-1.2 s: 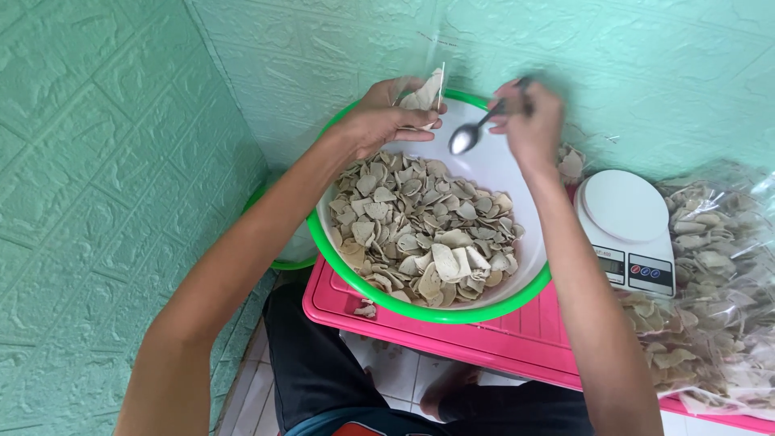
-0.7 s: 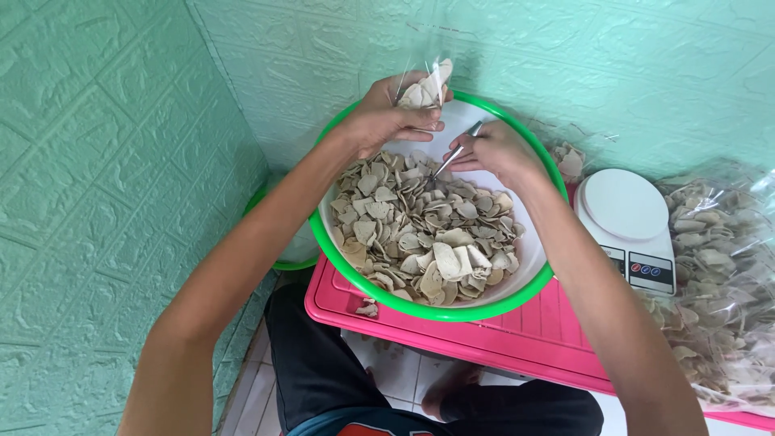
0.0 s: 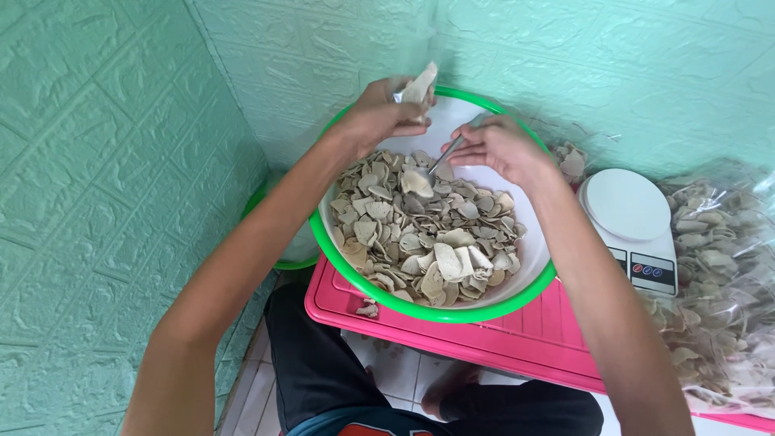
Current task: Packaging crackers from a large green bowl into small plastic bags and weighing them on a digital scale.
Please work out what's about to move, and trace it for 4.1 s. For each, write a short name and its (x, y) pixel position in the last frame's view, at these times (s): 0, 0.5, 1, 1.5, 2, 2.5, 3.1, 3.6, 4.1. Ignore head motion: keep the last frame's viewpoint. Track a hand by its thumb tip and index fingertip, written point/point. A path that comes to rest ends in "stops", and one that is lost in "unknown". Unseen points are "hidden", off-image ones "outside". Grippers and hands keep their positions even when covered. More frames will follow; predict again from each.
metal spoon: (446, 153) (494, 103) (492, 95) (501, 99) (454, 159) (445, 168) (458, 144) (498, 98) (509, 98)
small clear plastic bag of crackers: (418, 82) (428, 123) (436, 124) (419, 72) (407, 64) (407, 68) (420, 107) (438, 131) (428, 96)
left hand: (424, 112)/(426, 86) (430, 161)/(419, 125) (436, 151)/(444, 136) (430, 120)/(430, 78) (429, 92)/(433, 80) (428, 111)/(428, 93) (423, 147)/(427, 118) (417, 168)/(425, 146) (433, 139)/(438, 103)
right hand: (465, 132)/(456, 137) (542, 88)/(531, 89) (537, 76)/(524, 77) (540, 79)/(530, 72) (465, 137)/(460, 144) (452, 149)/(446, 160) (483, 112)/(473, 120) (542, 85)/(532, 84) (544, 80)/(538, 70)

